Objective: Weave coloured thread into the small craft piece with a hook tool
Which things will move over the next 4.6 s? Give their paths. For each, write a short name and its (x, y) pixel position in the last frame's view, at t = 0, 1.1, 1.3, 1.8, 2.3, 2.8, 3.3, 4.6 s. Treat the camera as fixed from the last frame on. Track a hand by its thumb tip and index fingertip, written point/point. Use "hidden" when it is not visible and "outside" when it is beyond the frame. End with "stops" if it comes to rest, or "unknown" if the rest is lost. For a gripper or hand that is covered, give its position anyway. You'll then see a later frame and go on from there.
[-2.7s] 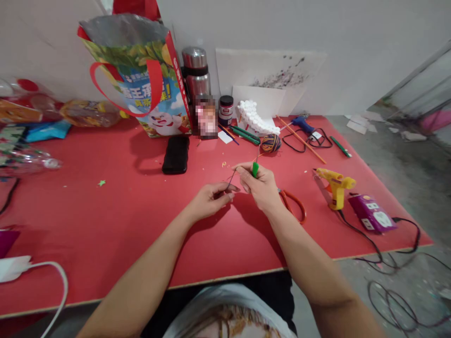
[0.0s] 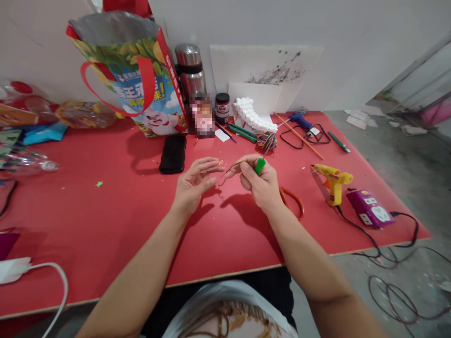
green-handled crochet hook: (261, 164) (252, 164) (250, 164) (258, 161) stops
left hand: (218, 179)/(216, 164) (196, 173)/(207, 158) (199, 178)/(209, 162) (204, 179)/(215, 160) (203, 179)/(217, 168) (196, 173)/(206, 156) (228, 186)/(216, 153) (223, 195)/(226, 157)

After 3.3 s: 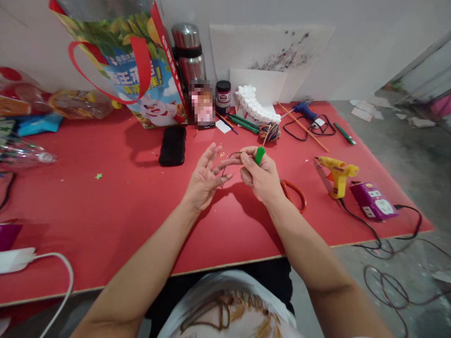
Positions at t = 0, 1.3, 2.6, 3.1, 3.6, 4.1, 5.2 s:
green-handled crochet hook: (260, 154) (262, 152) (254, 158) (252, 157) (250, 161) (234, 174) (268, 160)
left hand: (231, 178)/(218, 144) (225, 188)/(228, 149) (208, 178)/(202, 182) (207, 174)/(210, 148) (225, 177)/(230, 171) (218, 170)/(226, 162) (215, 162)/(223, 157)
right hand: (241, 152)/(242, 156) (246, 147)/(244, 153) (235, 158)/(234, 161) (236, 157)/(235, 162) (235, 161)/(237, 168) (223, 174)/(220, 177) (244, 155)/(240, 156)

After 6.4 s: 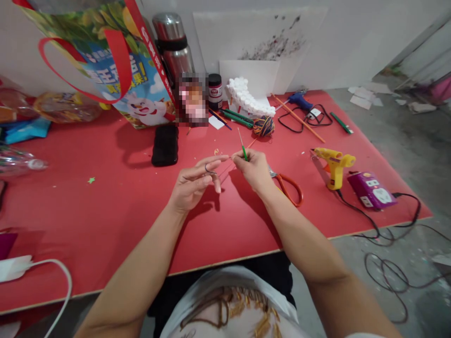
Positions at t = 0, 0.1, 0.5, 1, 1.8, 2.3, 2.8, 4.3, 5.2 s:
green-handled crochet hook: (244, 151) (244, 152) (242, 152) (242, 152) outside (263, 131) (232, 125) (254, 126) hidden
ball of multicoloured thread: (263, 127) (263, 127) (263, 127) (263, 127) (263, 127) (244, 140) (222, 132) (246, 140) hidden
left hand: (212, 180)/(218, 163) (217, 183)/(223, 165) (226, 186)/(214, 142) (215, 174)/(194, 129) outside unknown
right hand: (233, 158)/(234, 163) (234, 158)/(235, 162) (231, 157)/(234, 163) (222, 158)/(225, 163) outside (249, 138)/(252, 127) (219, 141)/(225, 121) (243, 128)/(244, 138) unknown

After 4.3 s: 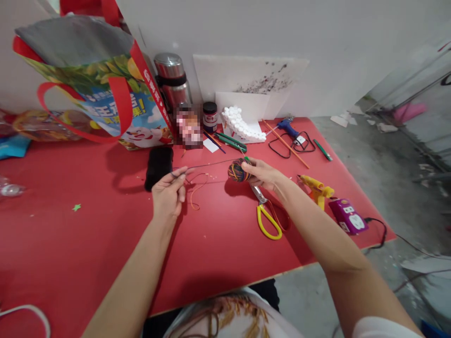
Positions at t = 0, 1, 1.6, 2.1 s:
green-handled crochet hook: (247, 160) hidden (264, 156) (263, 138)
ball of multicoloured thread: (239, 171) hidden (256, 168) (256, 145)
left hand: (187, 175)/(185, 169) (219, 204)/(223, 201) unknown

